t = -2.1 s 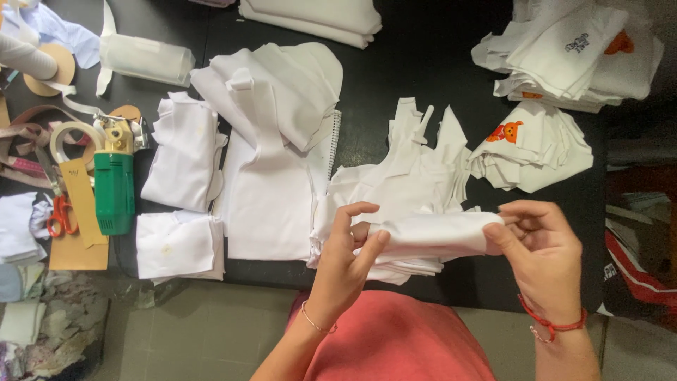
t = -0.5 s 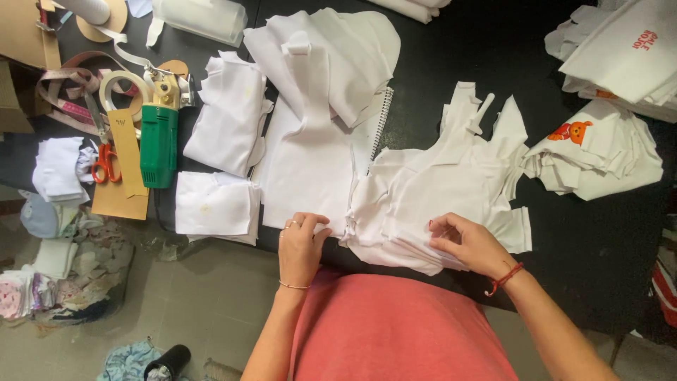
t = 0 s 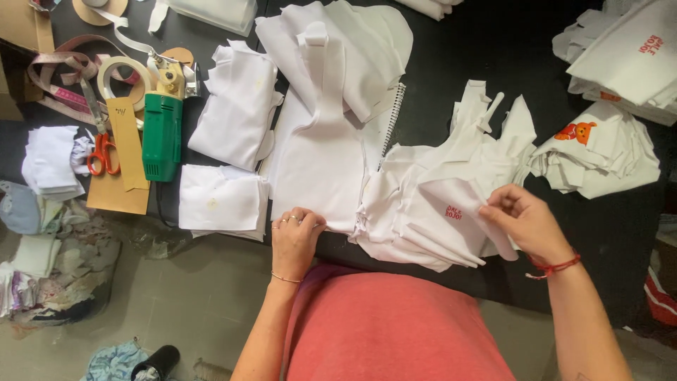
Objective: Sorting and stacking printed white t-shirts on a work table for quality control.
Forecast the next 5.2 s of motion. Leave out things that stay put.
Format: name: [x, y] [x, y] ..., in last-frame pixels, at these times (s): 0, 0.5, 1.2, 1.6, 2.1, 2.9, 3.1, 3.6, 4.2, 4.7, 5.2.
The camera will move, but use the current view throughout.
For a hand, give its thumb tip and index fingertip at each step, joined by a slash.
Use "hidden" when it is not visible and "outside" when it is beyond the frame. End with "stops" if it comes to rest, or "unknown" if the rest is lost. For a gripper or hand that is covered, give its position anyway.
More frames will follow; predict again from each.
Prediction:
white fabric piece with red lettering: [465, 206] [464, 133] [277, 150] [305, 164] [303, 163] [320, 165] [319, 158] [351, 183] [459, 171] [669, 21] [665, 48]
plain white fabric piece: [319, 169] [319, 169] hidden hidden hidden [325, 198] hidden hidden hidden hidden hidden
left hand: [321, 220]/[318, 224] [303, 218]/[317, 210] [283, 218]/[289, 209] [274, 215]/[270, 209] [280, 207]/[279, 203] [297, 173]/[299, 168] [284, 153]/[325, 157] [339, 177]/[348, 176] [432, 153]/[421, 115] [405, 171]/[397, 151] [354, 214]/[354, 209]
right hand: [481, 212]/[487, 204] [494, 99]/[508, 92] [291, 178]/[280, 179] [306, 210]/[295, 194] [291, 218]/[292, 201] [335, 163]/[334, 159] [330, 214]/[317, 189] [389, 172]/[388, 154] [504, 187]/[507, 174] outside [460, 214]/[460, 203]

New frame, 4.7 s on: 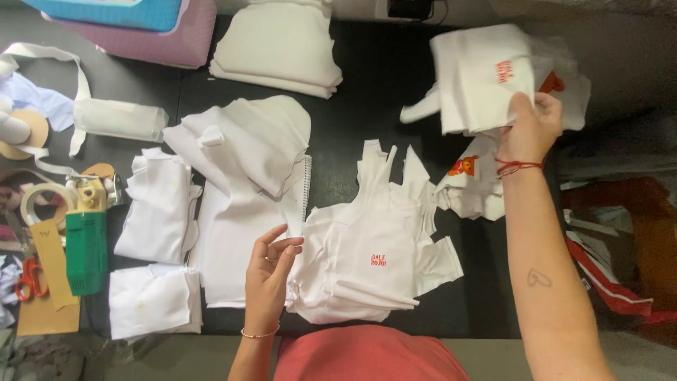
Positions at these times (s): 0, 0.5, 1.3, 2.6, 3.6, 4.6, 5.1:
white fabric piece with red lettering: [484, 79] [500, 94] [500, 94] [500, 94] [500, 94] hidden hidden
white fabric piece with red lettering: [376, 246] [376, 246] [352, 261] [294, 288] [348, 187] [500, 85] [506, 61]
left hand: [292, 247]/[287, 229] [277, 288]/[275, 283] [240, 282]/[244, 282] [194, 302]/[281, 267] [314, 206]/[311, 172] [298, 254]/[293, 228] [298, 260]/[305, 244]
right hand: [513, 102]/[528, 98] [373, 266]/[373, 254] [362, 252]/[364, 247] [352, 246]/[313, 246] [367, 180]/[392, 183] [517, 83]/[537, 83] [513, 58]/[530, 50]

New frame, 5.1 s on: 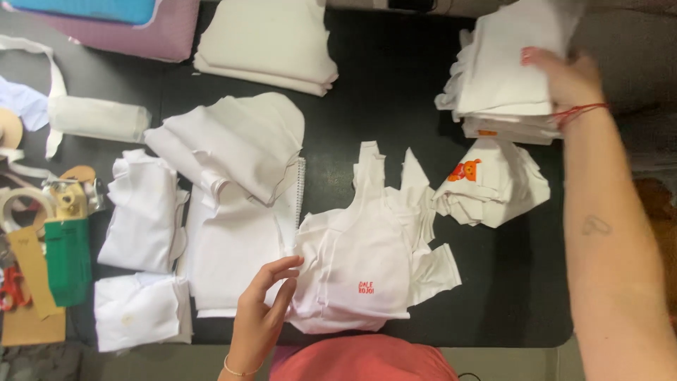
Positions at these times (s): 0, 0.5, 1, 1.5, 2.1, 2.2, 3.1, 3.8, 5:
white fabric piece with red lettering: [513, 64] [519, 85] [519, 85] [519, 85] [519, 85] [519, 85] [519, 85] [519, 85] hidden
white fabric piece with red lettering: [365, 270] [365, 270] [356, 283] [271, 161] [239, 254] [240, 252] [290, 294] [354, 267] [508, 84]
plain white fabric piece: [235, 249] [235, 249] [235, 249] [235, 249] [214, 302] [208, 299] hidden hidden hidden
left hand: [290, 283]/[298, 265] [266, 311]/[259, 303] [258, 300]/[254, 300] [222, 312]/[226, 305] [194, 307]/[188, 302] [191, 303]/[187, 301] [245, 332]/[263, 300] [313, 283]/[316, 281] [244, 306]/[242, 304]
right hand: [521, 60]/[539, 51] [369, 282]/[367, 274] [355, 285]/[358, 280] [236, 221]/[237, 214] [212, 313]/[197, 300] [221, 311]/[199, 299] [316, 294]/[310, 291] [387, 277]/[393, 254] [449, 163]/[452, 145]

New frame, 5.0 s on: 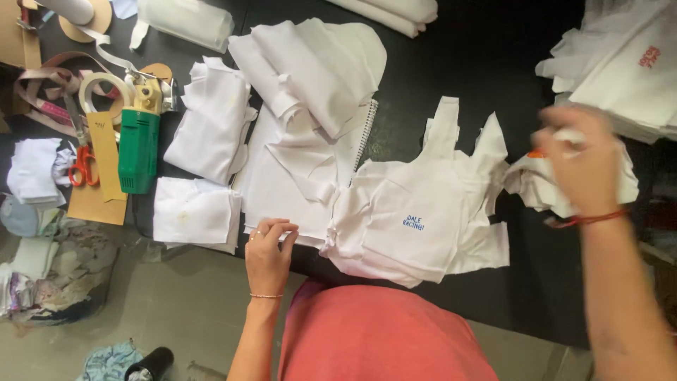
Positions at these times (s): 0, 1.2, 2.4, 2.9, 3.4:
white fabric piece with blue lettering: [415, 212] [399, 233] [336, 224] [389, 245] [447, 243]
plain white fabric piece: [291, 185] [293, 183] [322, 214] hidden hidden
left hand: [296, 233]/[295, 230] [291, 220]/[292, 218] [348, 217]/[355, 226] [329, 238]/[389, 210] [391, 239]/[382, 214]
right hand: [548, 137]/[560, 118] [408, 237]/[412, 229] [354, 275]/[354, 259] [516, 227]/[422, 197] [474, 248]/[471, 228]

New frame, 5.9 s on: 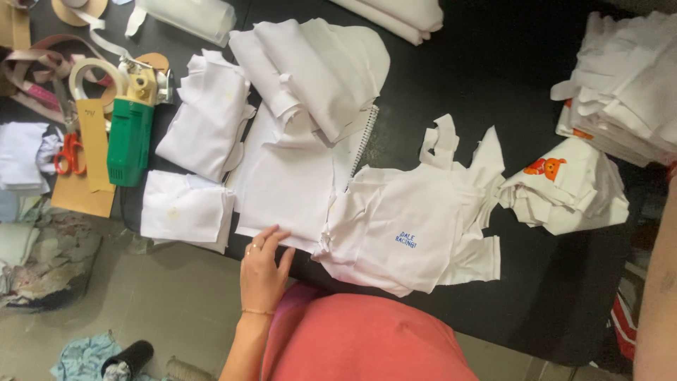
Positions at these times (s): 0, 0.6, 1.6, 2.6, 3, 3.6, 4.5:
white fabric piece with blue lettering: [410, 228] [410, 228] [350, 131] [264, 207] [298, 236] [388, 267] outside
left hand: [290, 251]/[287, 235] [273, 226]/[289, 219] [254, 218]/[262, 217] [235, 189]/[283, 198] [277, 240]/[308, 228] [404, 270]/[380, 268] [313, 247]/[303, 234]

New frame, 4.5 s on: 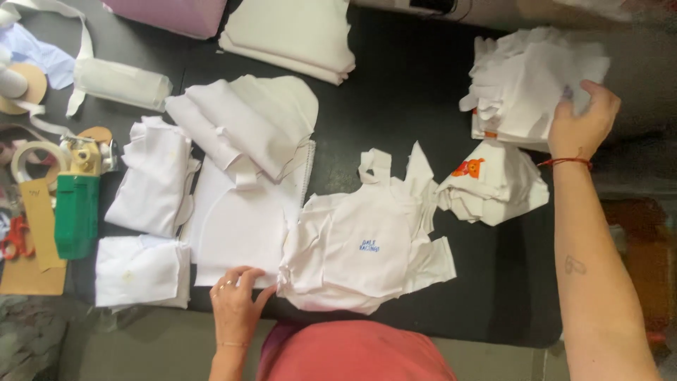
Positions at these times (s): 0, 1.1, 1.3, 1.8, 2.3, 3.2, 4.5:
white fabric piece with blue lettering: [550, 90] hidden hidden [519, 88] stops
white fabric piece with blue lettering: [370, 235] [370, 247] [383, 218] [265, 238] [359, 246] [282, 271] [328, 299]
plain white fabric piece: [241, 228] [243, 240] [241, 237] [259, 248] [283, 265] [275, 288] hidden
left hand: [272, 289]/[260, 278] [218, 262]/[222, 266] [186, 249]/[211, 235] [211, 262]/[244, 243] [207, 269]/[252, 243] [204, 289]/[249, 270] [303, 309]/[311, 291]
right hand: [561, 108]/[577, 90] [386, 242]/[384, 237] [386, 219]/[392, 217] [236, 292]/[241, 278] [363, 234]/[375, 233] [328, 320]/[323, 314] [325, 326]/[349, 330]

